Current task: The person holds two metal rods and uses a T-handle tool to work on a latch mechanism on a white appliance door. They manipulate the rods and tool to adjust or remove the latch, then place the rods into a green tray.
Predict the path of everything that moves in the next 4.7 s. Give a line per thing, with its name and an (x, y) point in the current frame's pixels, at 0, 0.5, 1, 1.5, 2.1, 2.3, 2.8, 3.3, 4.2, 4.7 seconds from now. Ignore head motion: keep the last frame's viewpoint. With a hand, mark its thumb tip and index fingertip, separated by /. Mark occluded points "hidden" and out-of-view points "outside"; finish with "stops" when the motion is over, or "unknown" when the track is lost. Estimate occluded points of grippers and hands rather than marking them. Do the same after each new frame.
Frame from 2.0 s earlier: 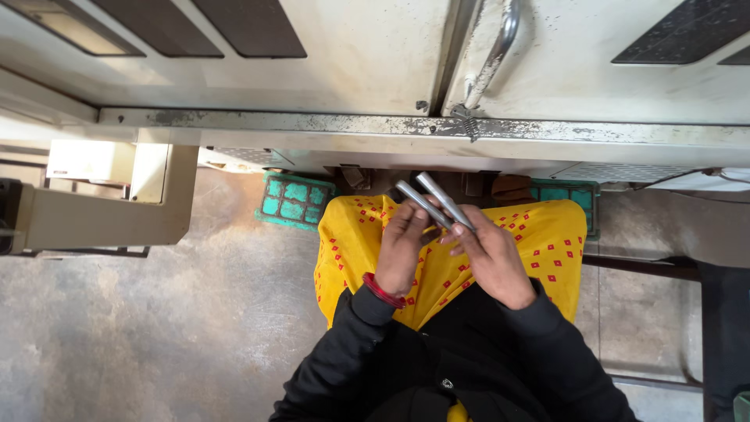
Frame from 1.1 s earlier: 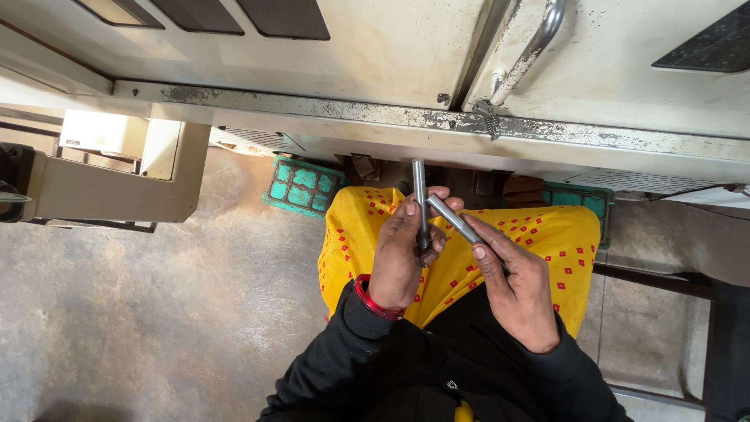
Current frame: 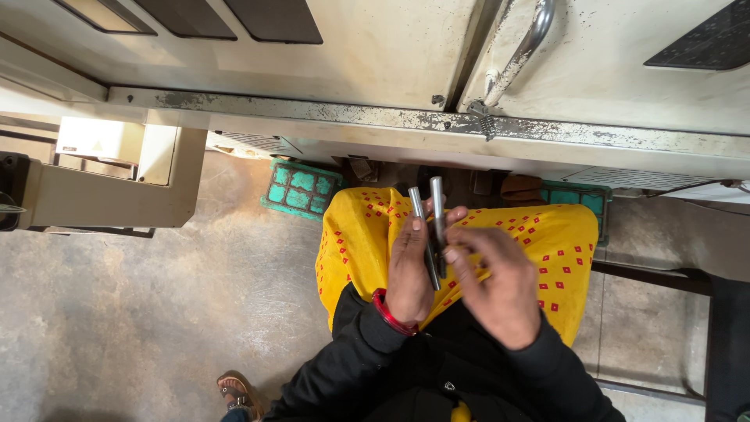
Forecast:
steel rod: (424, 238) (444, 247) (441, 248) (440, 248) (431, 223) (430, 218) (453, 222) (435, 219) (440, 231) (426, 232)
steel rod: (439, 225) (473, 241) (473, 245) (472, 242) (477, 255) (480, 223) (484, 206) (472, 255) (485, 235) (470, 263)
left hand: (415, 220)/(438, 201) (438, 228)/(468, 229) (462, 245)/(471, 232) (452, 237)/(468, 229) (446, 237)/(454, 228) (433, 235)/(434, 189) (444, 235)/(458, 231) (423, 223)/(457, 223) (425, 234)/(447, 231) (409, 231)/(439, 224)
right hand: (448, 248)/(453, 229) (490, 218)/(469, 209) (484, 221)/(471, 207) (481, 224)/(476, 215) (477, 272)/(471, 240) (482, 237)/(477, 242) (486, 226)/(474, 208) (473, 273)/(474, 237) (491, 258)/(492, 224) (474, 284)/(473, 250)

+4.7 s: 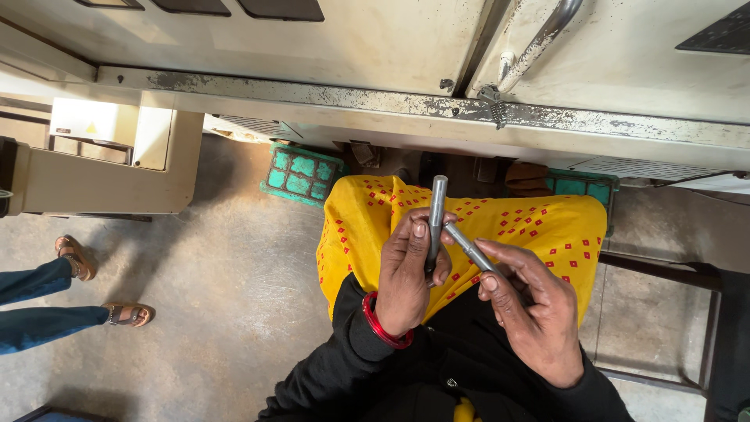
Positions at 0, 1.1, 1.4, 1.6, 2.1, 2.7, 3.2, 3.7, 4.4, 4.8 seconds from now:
steel rod: (435, 225) (455, 232) (449, 233) (444, 234) (441, 235) (435, 233) (428, 227) (443, 233) (446, 243) (443, 248)
steel rod: (480, 258) (472, 235) (486, 234) (494, 234) (489, 243) (480, 271) (461, 262) (482, 238) (502, 265) (459, 250)
left hand: (417, 224)/(448, 217) (443, 245)/(466, 215) (428, 231)/(462, 224) (424, 227)/(456, 230) (421, 226)/(462, 233) (417, 225)/(461, 235) (418, 231)/(455, 241) (429, 232)/(467, 224) (442, 232)/(472, 233) (450, 239)/(468, 231)
right hand: (484, 279)/(484, 244) (482, 260)/(481, 230) (502, 257)/(495, 228) (508, 259)/(502, 228) (496, 268)/(496, 237) (479, 289)/(481, 254) (471, 287)/(468, 257) (495, 264)/(485, 236) (497, 268)/(493, 259) (475, 267)/(473, 252)

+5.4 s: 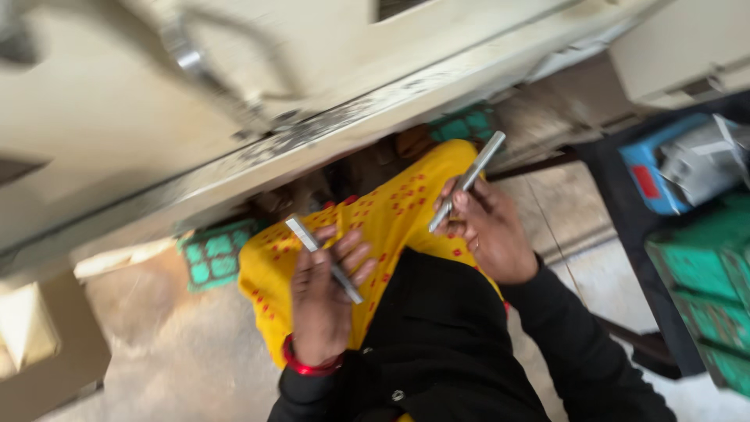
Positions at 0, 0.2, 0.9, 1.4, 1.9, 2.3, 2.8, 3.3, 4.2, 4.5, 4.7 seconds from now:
steel rod: (325, 259) (334, 245) (368, 236) (365, 243) (364, 242) (361, 244) (361, 241) (352, 246) stops
steel rod: (468, 182) (607, 173) outside (680, 171) (623, 189) (605, 196) (713, 191) (740, 187) (734, 183) (747, 179) outside
slotted metal gauge plate: hidden (694, 182) (694, 182) (686, 171) (630, 171) (609, 180) stops
left hand: (319, 255)/(332, 233) (325, 235)/(342, 220) (363, 224)/(377, 214) (360, 230)/(374, 220) (359, 229)/(373, 219) (356, 230)/(368, 221) (358, 229)/(371, 219) (348, 233)/(360, 222) stops
right hand: (461, 195)/(448, 189) (586, 181)/(578, 174) (735, 194)/(747, 193) (660, 174)/(691, 182) (637, 182)/(650, 184) (607, 194)/(627, 189) (698, 188)/(702, 185) (728, 187)/(738, 183) (689, 187)/(707, 187) (701, 183)/(718, 182) (705, 180)/(723, 181)

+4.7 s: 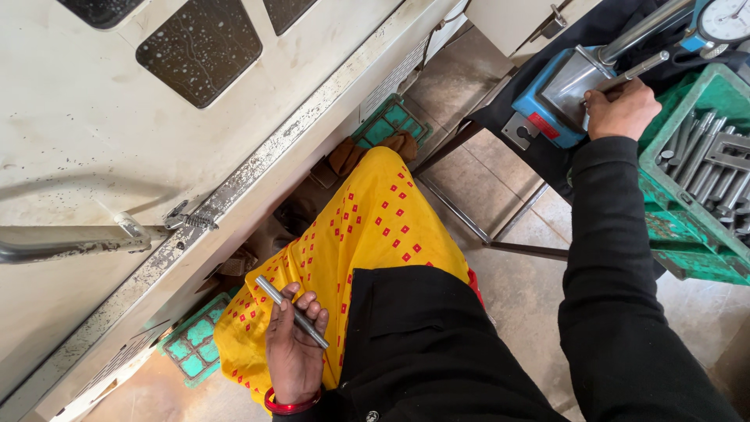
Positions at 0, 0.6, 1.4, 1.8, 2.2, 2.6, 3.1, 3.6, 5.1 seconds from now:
steel rod: (292, 312) (292, 310) (289, 310) (309, 274) (333, 285) (555, 109) (607, 98) (608, 96) (627, 73)
steel rod: (626, 77) (631, 69) (632, 65) (412, 190) (341, 275) (311, 288) (311, 292) stops
left hand: (281, 303)/(294, 288) (283, 302)/(294, 287) (280, 301)/(292, 286) (300, 269)/(312, 252) (328, 266)/(343, 248) (301, 269)/(316, 254) (301, 274)/(317, 260) stops
right hand: (590, 97)/(605, 91) (592, 89)/(610, 85) (596, 83)/(616, 73) (416, 202)/(413, 203) (347, 291)/(343, 277) (527, 128)/(528, 123) (579, 114)/(594, 105) (577, 112)/(589, 106) (591, 94)/(608, 91)

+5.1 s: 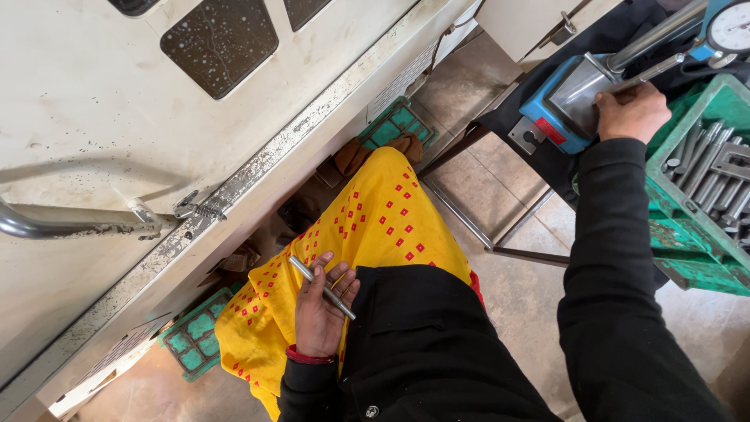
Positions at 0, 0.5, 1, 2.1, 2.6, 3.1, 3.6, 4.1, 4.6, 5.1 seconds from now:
steel rod: (639, 79) (587, 140) (554, 151) (355, 278) (333, 274) (323, 287) (308, 298) (301, 313) (298, 311) (305, 311)
steel rod: (322, 287) (314, 283) (312, 280) (293, 309) (322, 272) (308, 286) (280, 328) (282, 336) (279, 332) (293, 328)
slotted metal gauge plate: (527, 135) (527, 135) (527, 135) (319, 284) (341, 267) (326, 286) (331, 294) (341, 291) (342, 288) (347, 287)
left hand: (315, 269)/(329, 256) (308, 269)/(316, 257) (302, 270)/(313, 256) (279, 309)/(299, 288) (288, 313)/(297, 291) (249, 327)/(272, 307) (252, 321)/(270, 311) (260, 318)/(282, 313) (266, 315)/(287, 310) (272, 313)/(294, 308)
right hand: (602, 98)/(619, 95) (574, 146)/(574, 149) (541, 162)/(546, 159) (326, 295)/(315, 287) (319, 293)/(309, 289) (304, 306)/(296, 298) (301, 332)/(290, 320) (295, 338)/(297, 326) (293, 339)/(304, 324) (302, 341)/(317, 326)

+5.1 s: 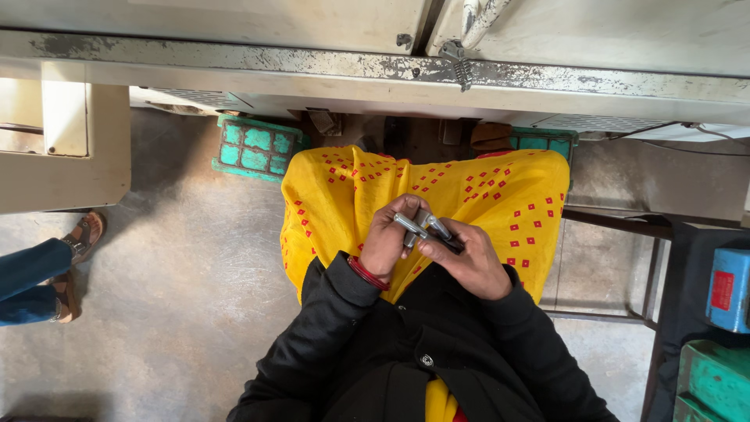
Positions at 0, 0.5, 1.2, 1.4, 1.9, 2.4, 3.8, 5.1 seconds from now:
steel rod: (442, 230) (447, 231) (444, 234) (459, 226) (446, 219) (433, 223) (493, 230) (473, 189)
steel rod: (417, 230) (416, 226) (426, 234) (453, 230) (425, 221) (410, 227) (473, 232) (480, 227)
slotted metal gauge plate: (415, 229) (415, 227) (422, 222) (412, 232) (406, 226) (408, 228) (447, 212) (447, 213)
left hand: (412, 201)/(428, 216) (409, 198)/(427, 213) (417, 200)/(430, 210) (414, 200)/(427, 212) (405, 198)/(415, 197) (400, 199)/(419, 208) (440, 182)/(457, 196) (455, 175)/(455, 193)
right hand: (419, 247)/(431, 247) (429, 241)/(432, 241) (412, 250)/(431, 245) (436, 232)/(440, 240) (440, 231)/(425, 229) (425, 238)/(422, 236) (449, 232)/(469, 230) (471, 222)/(471, 180)

